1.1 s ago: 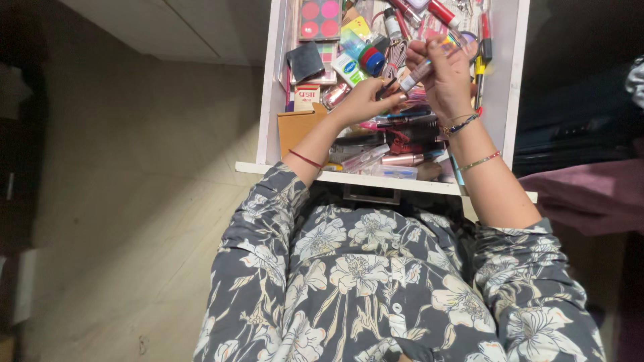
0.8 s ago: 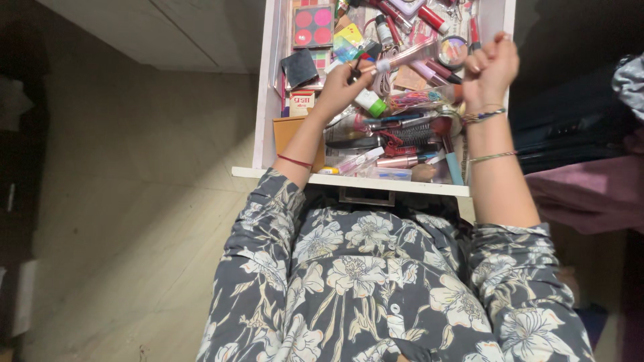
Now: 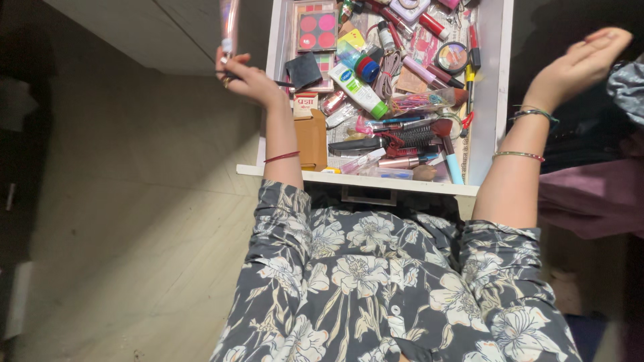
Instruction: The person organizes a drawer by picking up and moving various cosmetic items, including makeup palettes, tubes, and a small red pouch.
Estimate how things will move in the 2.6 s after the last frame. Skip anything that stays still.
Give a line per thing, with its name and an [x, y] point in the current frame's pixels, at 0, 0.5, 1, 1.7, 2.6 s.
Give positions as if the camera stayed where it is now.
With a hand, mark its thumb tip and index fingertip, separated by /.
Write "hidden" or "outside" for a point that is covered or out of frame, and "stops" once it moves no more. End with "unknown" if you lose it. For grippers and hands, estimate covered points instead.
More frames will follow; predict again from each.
bunch of slim makeup tube and black pencils: [228, 42] [337, 81] [353, 83] [357, 98] [420, 52]
left hand: [225, 61]/[226, 47] [318, 43]/[333, 62] [341, 55]/[342, 52] [339, 61]/[344, 48] [353, 74]/[364, 70]
right hand: [604, 45]/[592, 38] [439, 55]/[433, 49] [371, 100]/[377, 62] [367, 112]/[367, 106] [411, 71]/[414, 79]

